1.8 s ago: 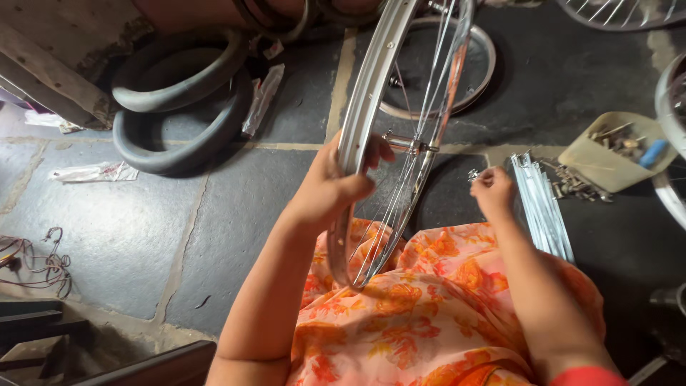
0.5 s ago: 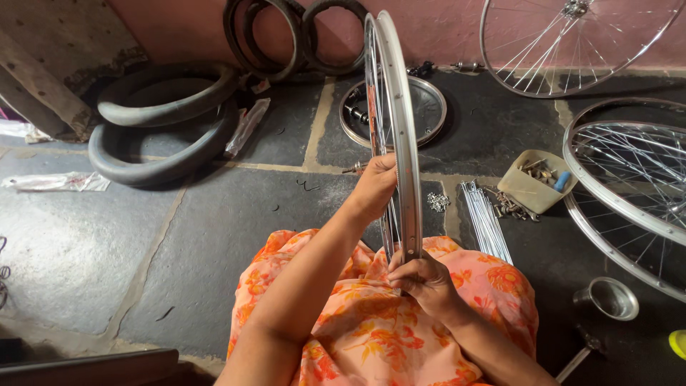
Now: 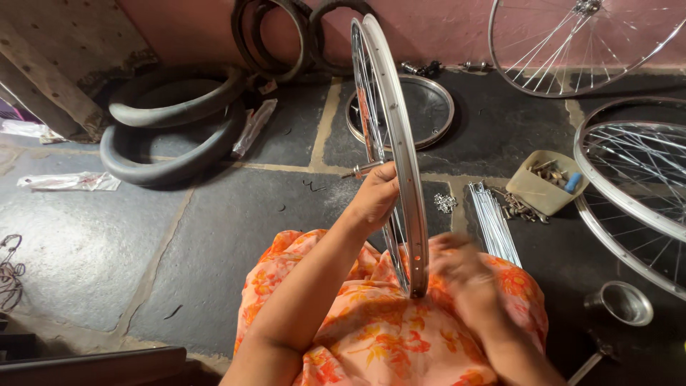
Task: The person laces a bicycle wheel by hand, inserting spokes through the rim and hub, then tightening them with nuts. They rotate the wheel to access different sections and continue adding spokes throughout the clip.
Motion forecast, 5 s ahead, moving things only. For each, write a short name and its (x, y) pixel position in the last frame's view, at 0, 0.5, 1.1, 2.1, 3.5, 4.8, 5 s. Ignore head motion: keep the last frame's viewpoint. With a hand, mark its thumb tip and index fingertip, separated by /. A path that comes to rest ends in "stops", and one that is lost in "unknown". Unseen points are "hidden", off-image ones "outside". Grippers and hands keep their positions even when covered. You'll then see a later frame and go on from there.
left hand: (407, 176)/(413, 176) (414, 172)/(421, 173) (414, 172)/(424, 168) (416, 175)/(427, 173) (410, 170)/(422, 167) (404, 176)/(413, 172) (407, 177)/(414, 169)
right hand: (443, 275)/(439, 272) (432, 173)/(428, 165) (424, 176)/(423, 169) (448, 226)/(463, 199) (414, 277)/(432, 246) stops

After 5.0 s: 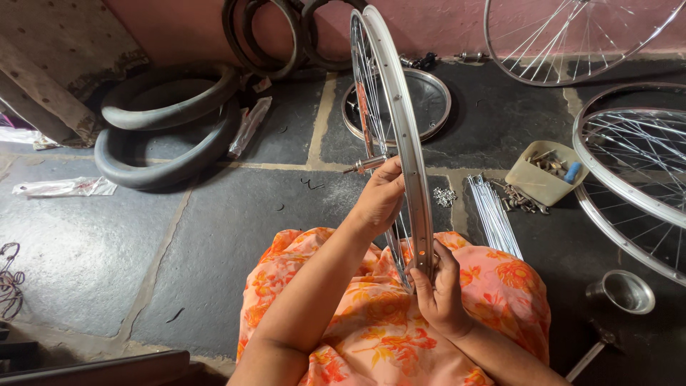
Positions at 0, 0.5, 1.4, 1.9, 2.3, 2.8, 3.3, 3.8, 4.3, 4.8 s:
silver bicycle wheel, partly laced: (391, 150) (390, 152) (389, 150) (345, 147) (356, 148) (366, 145) (371, 139) (383, 143) stops
left hand: (411, 173)/(417, 164) (408, 174)/(412, 168) (408, 161)/(417, 156) (306, 186)/(312, 146) (265, 184)/(274, 152) (283, 182)/(300, 143) (302, 179)/(311, 140) (312, 198)/(325, 158) (304, 206)/(311, 173) (348, 195)/(334, 164)
right hand: (415, 273)/(432, 242) (414, 273)/(431, 242) (412, 269)/(433, 239) (365, 230)/(363, 208) (396, 144)/(399, 139) (379, 136)/(384, 116) (362, 145)/(343, 125) (381, 135)/(389, 144) (384, 124)/(382, 116) (374, 148)/(372, 142)

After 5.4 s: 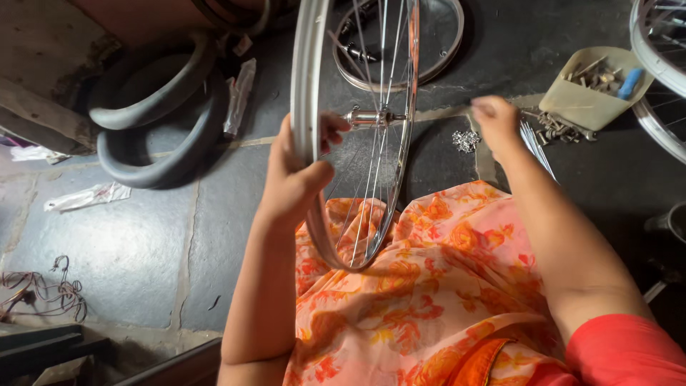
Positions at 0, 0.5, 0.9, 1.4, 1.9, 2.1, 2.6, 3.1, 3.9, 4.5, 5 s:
silver bicycle wheel, partly laced: (359, 116) (364, 88) (362, 90) (368, 106) (401, 110) (394, 112) (403, 106) (393, 117) (390, 118) (384, 118) (383, 119)
left hand: (324, 170)/(329, 122) (322, 176)/(319, 134) (318, 173)/(320, 135) (324, 163)/(328, 127) (459, 162)/(449, 130) (416, 168)/(435, 154) (430, 158)/(437, 159) (435, 148)/(444, 145) stops
right hand: (470, 108)/(469, 100) (467, 154)/(468, 150) (468, 145)/(473, 146) (461, 153)/(457, 152) (441, 234)/(435, 231) (437, 243)/(435, 241) (447, 244)/(443, 243) (485, 222)/(483, 216) (452, 165)/(448, 156) (450, 166)/(441, 155) (446, 166)/(441, 155)

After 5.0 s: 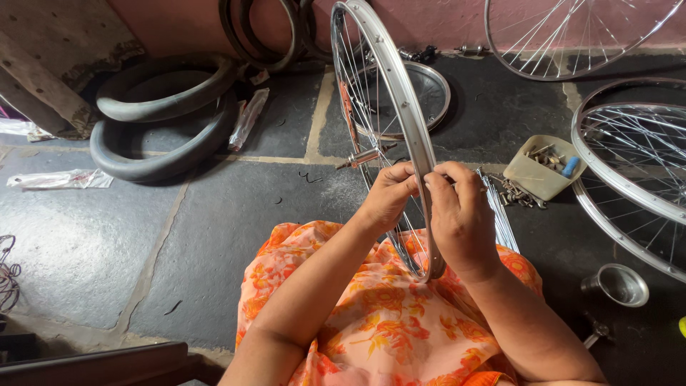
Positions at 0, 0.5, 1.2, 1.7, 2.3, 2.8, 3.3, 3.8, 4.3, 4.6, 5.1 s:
left hand: (419, 177)/(428, 173) (418, 178)/(425, 176) (420, 176)/(430, 173) (422, 188)/(434, 172) (420, 184)/(428, 179) (420, 183)/(429, 178) (420, 182)/(425, 180) (421, 182)/(431, 172) (419, 178)/(432, 161) (418, 185)/(425, 181) (413, 165)/(425, 166)
right hand: (432, 186)/(430, 174) (437, 184)/(440, 178) (431, 183)/(431, 173) (433, 191)/(430, 179) (431, 255)/(458, 227) (423, 257)/(447, 233) (421, 257)/(445, 234) stops

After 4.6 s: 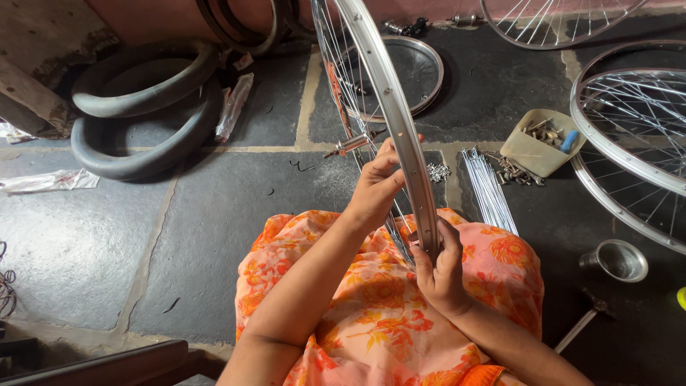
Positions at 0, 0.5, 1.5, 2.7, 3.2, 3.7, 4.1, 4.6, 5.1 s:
silver bicycle wheel, partly laced: (376, 127) (381, 124) (363, 121) (373, 149) (374, 159) (375, 156) (373, 146) (373, 141) (371, 151)
left hand: (411, 173)/(418, 168) (404, 152)/(417, 152) (299, 138)/(294, 104) (312, 208)/(297, 193) (299, 200)/(284, 191) (281, 184)/(292, 189) (279, 184)/(291, 188) (273, 185)/(289, 189) (275, 187)/(290, 194)
right hand: (415, 249)/(438, 223) (414, 247)/(439, 220) (404, 234)/(406, 216) (464, 158)/(469, 154) (461, 176)/(467, 177) (470, 170)/(468, 180) (472, 166)/(469, 175) (472, 163)/(468, 170) (465, 162)/(467, 169)

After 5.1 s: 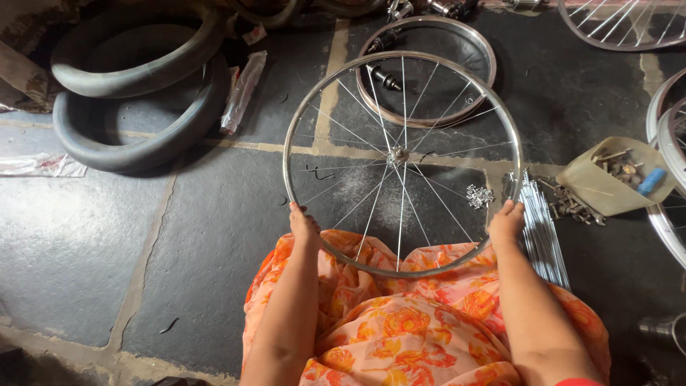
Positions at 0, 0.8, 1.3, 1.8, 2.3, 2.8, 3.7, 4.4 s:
silver bicycle wheel, partly laced: (402, 161) (403, 164) (400, 169) (401, 166) (409, 157) (464, 120) (380, 157) (375, 147)
left hand: (287, 194)/(303, 202) (289, 196)/(305, 204) (288, 194)/(305, 202) (291, 200)/(305, 203) (298, 196)/(300, 190) (364, 213)/(380, 221) (299, 146)/(301, 102) (338, 64)/outside
right hand: (512, 185)/(512, 192) (512, 187)/(509, 199) (509, 190)/(506, 200) (496, 193)/(499, 200) (521, 169)/(518, 185) (615, 75)/(633, 59) outside (538, 229)/(546, 219)

